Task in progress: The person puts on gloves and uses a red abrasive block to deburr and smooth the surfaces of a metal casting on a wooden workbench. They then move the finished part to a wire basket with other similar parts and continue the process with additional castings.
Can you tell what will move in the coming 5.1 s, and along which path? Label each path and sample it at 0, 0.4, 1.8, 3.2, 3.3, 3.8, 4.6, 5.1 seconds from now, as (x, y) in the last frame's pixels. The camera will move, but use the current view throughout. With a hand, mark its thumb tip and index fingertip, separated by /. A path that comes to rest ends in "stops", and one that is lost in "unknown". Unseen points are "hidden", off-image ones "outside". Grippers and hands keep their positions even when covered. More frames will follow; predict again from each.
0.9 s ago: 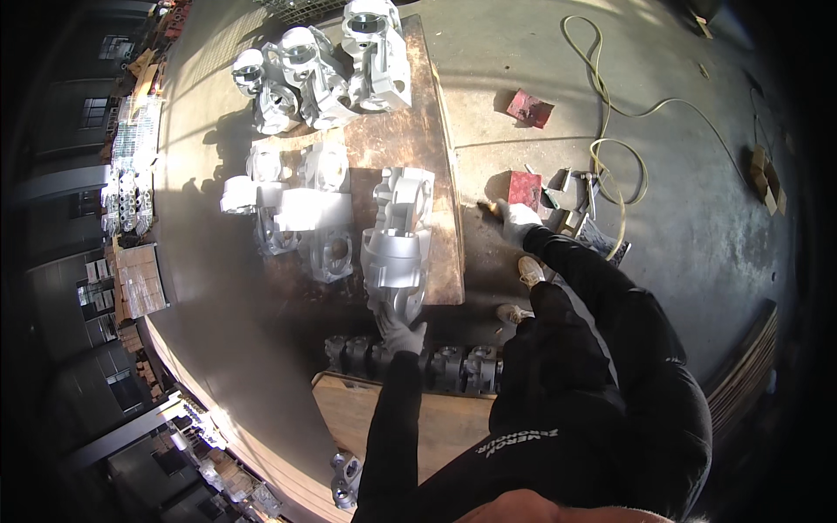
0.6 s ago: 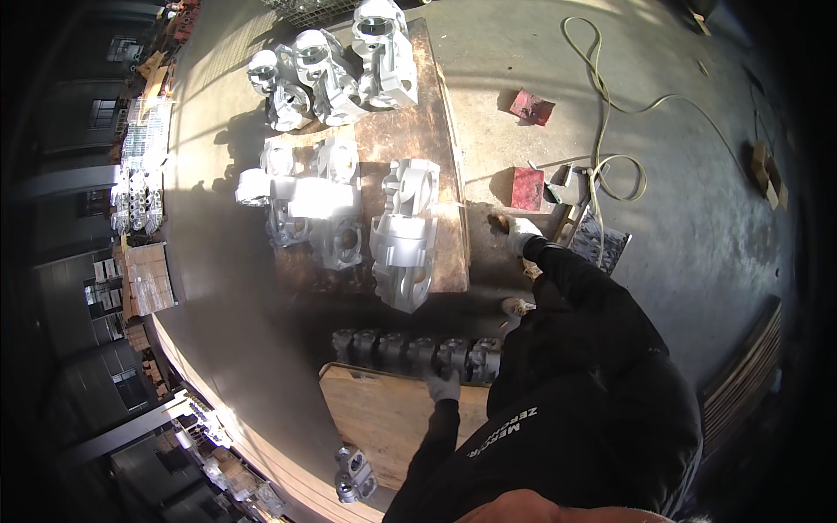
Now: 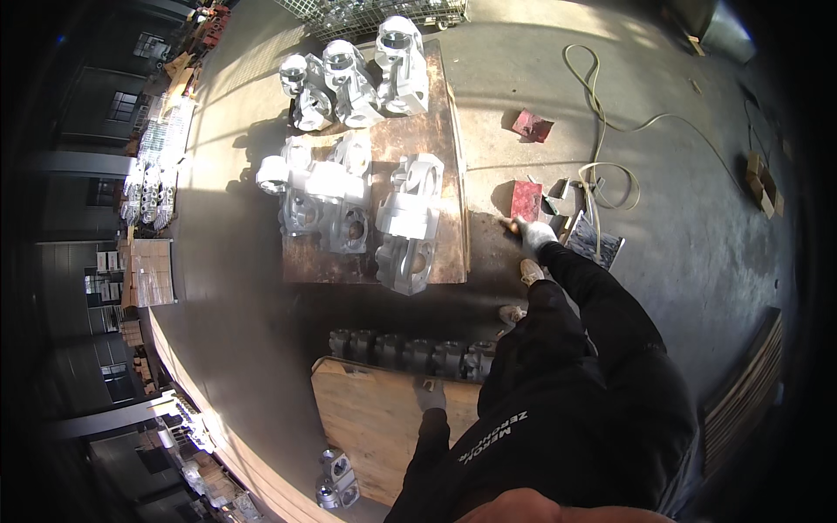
air blow gun with long nozzle and hose: (513, 226) (523, 218) (460, 237) (429, 250) (424, 245) (412, 242) (449, 179) (414, 175)
left hand: (443, 380)/(420, 377) (453, 409)/(434, 408) (532, 402)/(525, 406) (511, 413)/(508, 413) (506, 419)/(506, 422) (543, 422)/(541, 422) (479, 395)/(473, 397) (460, 391)/(455, 393)
right hand: (511, 229)/(518, 222) (517, 224)/(526, 219) (474, 246)/(472, 230) (434, 260)/(436, 241) (428, 257)/(427, 237) (413, 250)/(416, 238) (451, 185)/(447, 173) (409, 165)/(407, 173)

